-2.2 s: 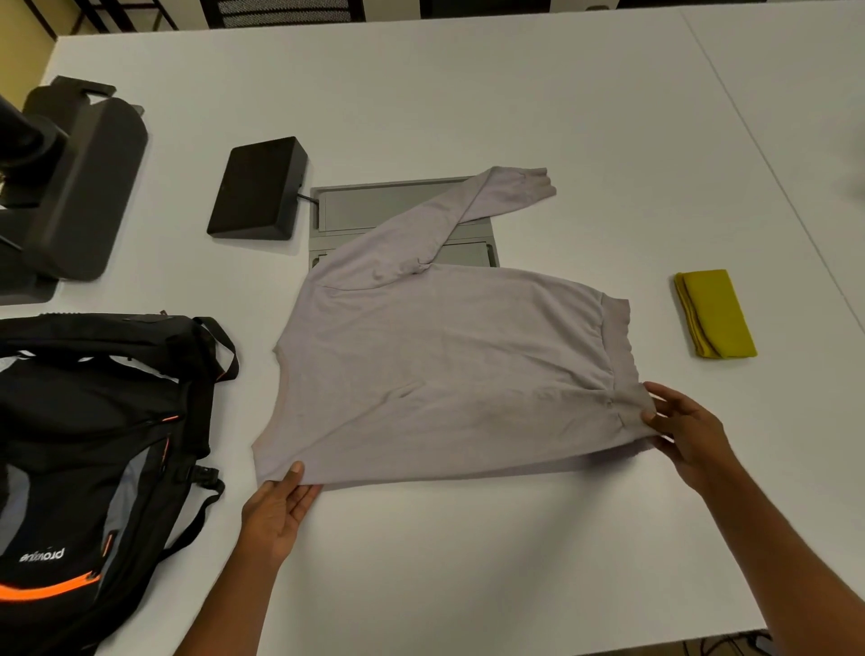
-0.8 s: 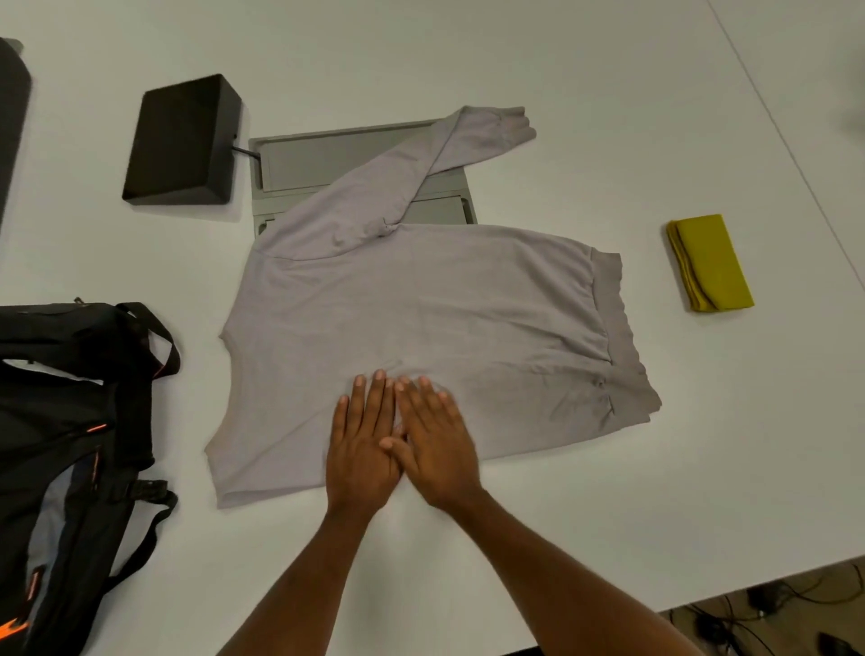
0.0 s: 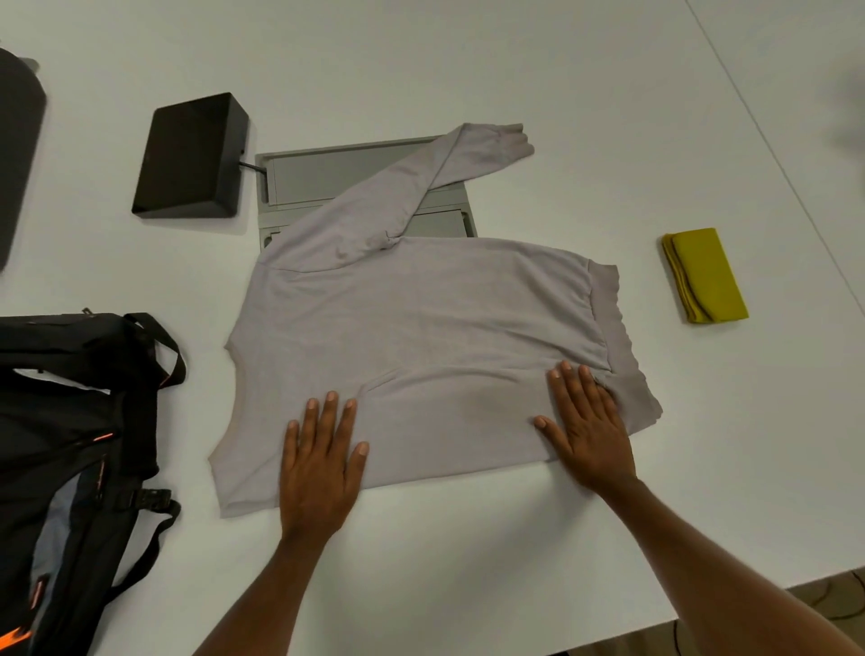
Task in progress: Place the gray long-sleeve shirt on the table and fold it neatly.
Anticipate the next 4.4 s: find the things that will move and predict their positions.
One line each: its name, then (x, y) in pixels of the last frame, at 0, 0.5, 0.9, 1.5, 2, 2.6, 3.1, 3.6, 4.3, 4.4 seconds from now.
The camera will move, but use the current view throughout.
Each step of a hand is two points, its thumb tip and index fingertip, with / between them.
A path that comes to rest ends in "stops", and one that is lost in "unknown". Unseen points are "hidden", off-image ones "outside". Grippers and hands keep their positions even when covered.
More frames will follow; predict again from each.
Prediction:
gray long-sleeve shirt: (426, 357) (426, 357) (426, 357) (428, 357) (424, 351) (428, 378) (431, 386) (424, 387) stops
left hand: (358, 447)/(343, 404) (331, 452)/(319, 412) (291, 331)/(288, 345) (273, 260)/(256, 253) (260, 257)/(256, 262) (241, 343)/(237, 331) (240, 388)/(244, 371) (392, 366)/(358, 334) (387, 361)/(355, 329) (386, 361)/(355, 329)
right hand: (543, 420)/(561, 373) (551, 418)/(568, 374) (584, 309)/(578, 291) (583, 268)/(584, 256) (603, 256)/(600, 253) (639, 321)/(634, 310) (625, 366)/(620, 356) (551, 307)/(538, 311) (453, 172)/(477, 161) (448, 164)/(473, 156)

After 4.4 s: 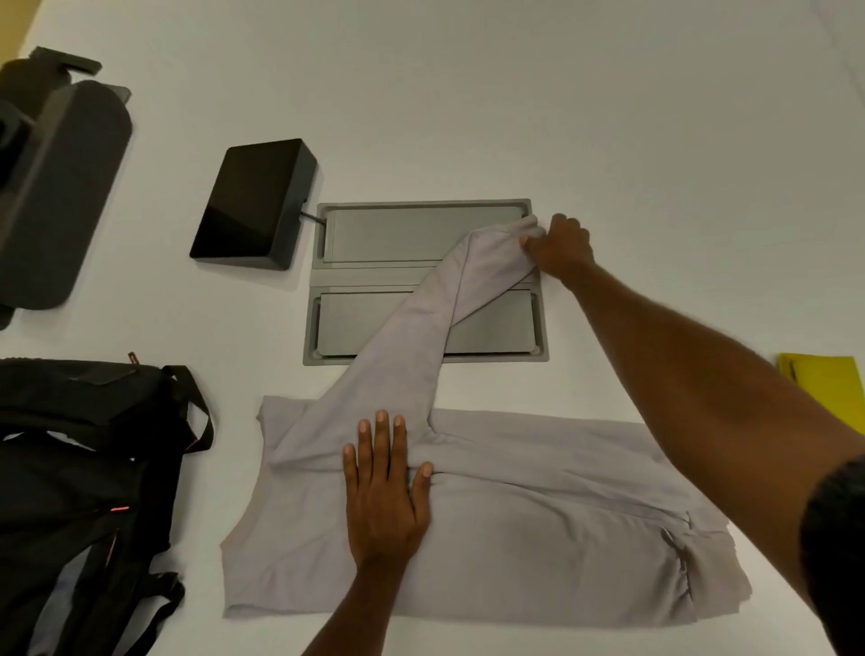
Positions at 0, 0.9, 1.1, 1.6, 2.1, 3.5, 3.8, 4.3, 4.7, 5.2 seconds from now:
gray long-sleeve shirt: (459, 498) (461, 495) (461, 494) (458, 490) (455, 555) hidden hidden outside (446, 612) (470, 538)
left hand: (422, 465)/(392, 421) (422, 464)/(393, 423) (423, 466)/(393, 423) (426, 468)/(394, 423) (368, 446)/(381, 441) unknown
right hand: (523, 239)/(554, 229) (511, 270)/(524, 236) (515, 270)/(523, 250) (518, 220)/(495, 178) (528, 203)/(490, 205) unknown

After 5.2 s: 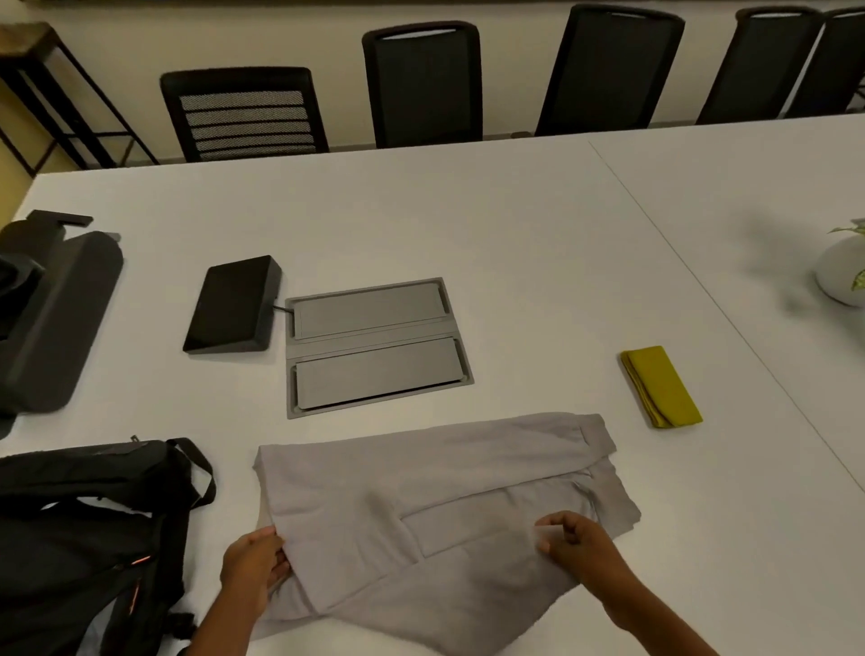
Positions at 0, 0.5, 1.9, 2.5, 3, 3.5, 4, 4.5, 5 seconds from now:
gray long-sleeve shirt: (439, 521) (435, 515) (437, 511) (437, 511) (444, 513) (439, 514) (443, 499) (444, 506) (440, 506)
left hand: (283, 547)/(282, 539) (289, 475)/(283, 484) (277, 446)/(263, 444) (270, 452)/(259, 443) (292, 499)/(311, 480) (289, 492)/(310, 485) (324, 424)/(324, 459) (311, 450)/(304, 459) (287, 446)/(283, 455)
right hand: (542, 552)/(539, 543) (583, 442)/(601, 458) (592, 422)/(592, 411) (589, 420)/(594, 413) (529, 562)/(524, 530) (504, 587)/(500, 580) (578, 433)/(581, 432) (589, 443)/(593, 444) (591, 439)/(599, 441)

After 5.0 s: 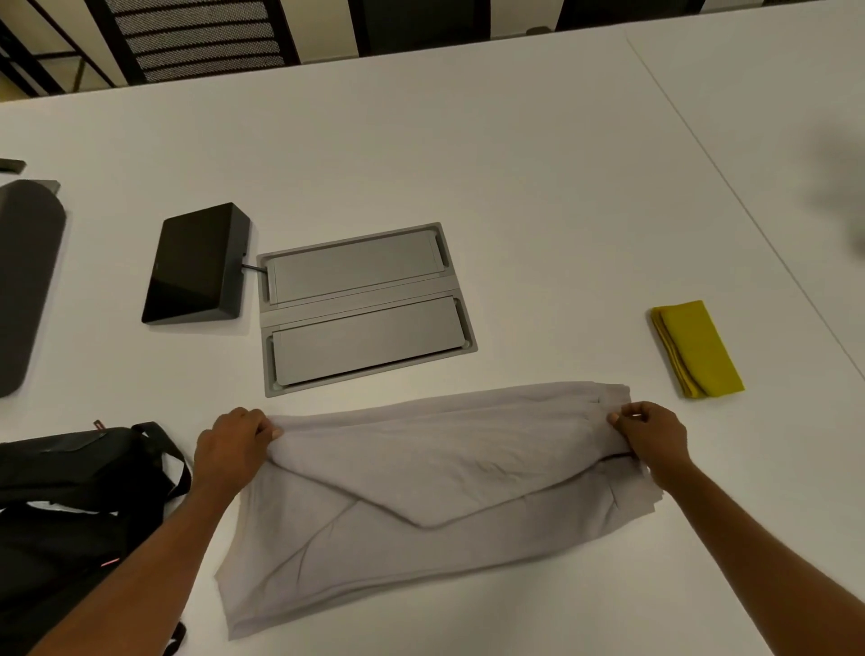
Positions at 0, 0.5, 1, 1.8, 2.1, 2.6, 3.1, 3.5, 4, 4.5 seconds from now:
gray long-sleeve shirt: (439, 490) (440, 490) (440, 490) (427, 478) (436, 474) (447, 485) (408, 499) (388, 497) (387, 495) (378, 496)
left hand: (266, 430)/(261, 440) (432, 480)/(415, 434) (430, 478)/(411, 437) (486, 442)/(489, 420) (586, 406)/(584, 372) (641, 366)/(591, 409) (474, 398)/(485, 380) (424, 409)/(426, 390) (421, 414)/(408, 416) (403, 417)/(395, 414)
right hand: (613, 416)/(622, 416) (410, 489)/(420, 439) (506, 466)/(516, 416) (625, 485)/(672, 483) (634, 490)/(660, 495) (625, 502)/(636, 489) (488, 555)/(487, 532) (429, 555)/(421, 540) (426, 552)/(420, 535) (400, 542)/(399, 532)

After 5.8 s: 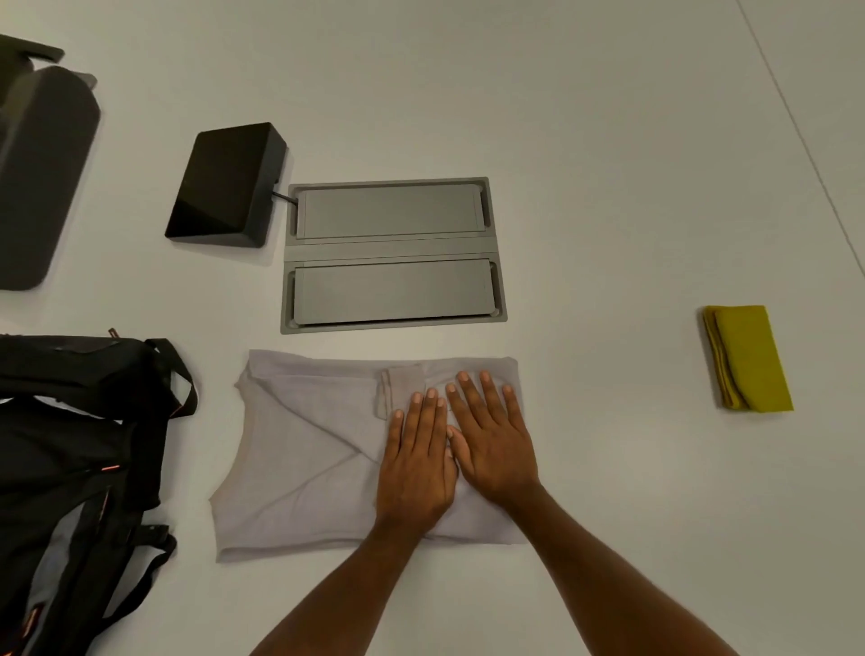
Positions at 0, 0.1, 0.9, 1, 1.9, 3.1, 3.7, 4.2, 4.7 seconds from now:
gray long-sleeve shirt: (368, 453) (368, 453) (368, 453) (370, 460) (378, 474) (452, 456) (457, 445) (502, 436) (577, 417)
left hand: (450, 452)/(433, 404) (452, 449)/(433, 403) (265, 549)/(205, 538) (250, 548)/(192, 538) (286, 600)/(266, 613) (447, 495)/(451, 464) (451, 461)/(434, 413) (505, 459)/(487, 411) (596, 445)/(574, 397)
right hand: (453, 429)/(461, 384) (455, 428)/(461, 384) (291, 412)/(292, 365) (266, 410)/(266, 356) (330, 344)/(323, 344) (493, 384)/(497, 359) (462, 474)/(469, 431) (518, 467)/(522, 423) (606, 449)/(606, 407)

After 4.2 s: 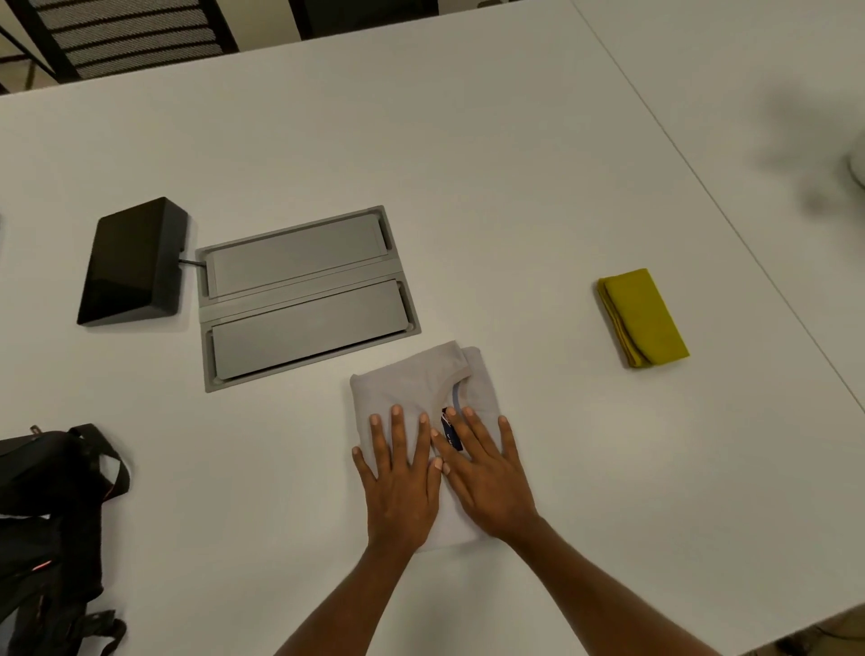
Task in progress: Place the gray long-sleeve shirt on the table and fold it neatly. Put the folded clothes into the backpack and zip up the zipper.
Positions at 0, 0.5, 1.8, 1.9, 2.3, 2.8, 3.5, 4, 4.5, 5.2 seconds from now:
gray long-sleeve shirt: (432, 441) (500, 407) (558, 378) (558, 378) (558, 378) (558, 378) (558, 378) (565, 380) (568, 382) (539, 418)
folded yellow cloth: (642, 318) (642, 318) (642, 318) (640, 315) (641, 315) (626, 318) (563, 364) (561, 364) (559, 366) (541, 408)
left hand: (436, 462)/(413, 421) (517, 428)/(490, 388) (572, 407)/(542, 360) (572, 406)/(542, 360) (573, 404)/(542, 359) (576, 402)/(541, 364) (555, 444)/(532, 398) (546, 472)/(520, 419) (522, 477)/(499, 444) (261, 580)/(265, 546)
right hand: (448, 466)/(443, 424) (526, 430)/(518, 391) (628, 357)/(645, 339) (639, 363)/(646, 338) (654, 361)/(649, 338) (655, 347)/(635, 336) (551, 418)/(557, 401) (521, 386)/(536, 342) (516, 392)/(532, 347) (324, 528)/(347, 459)

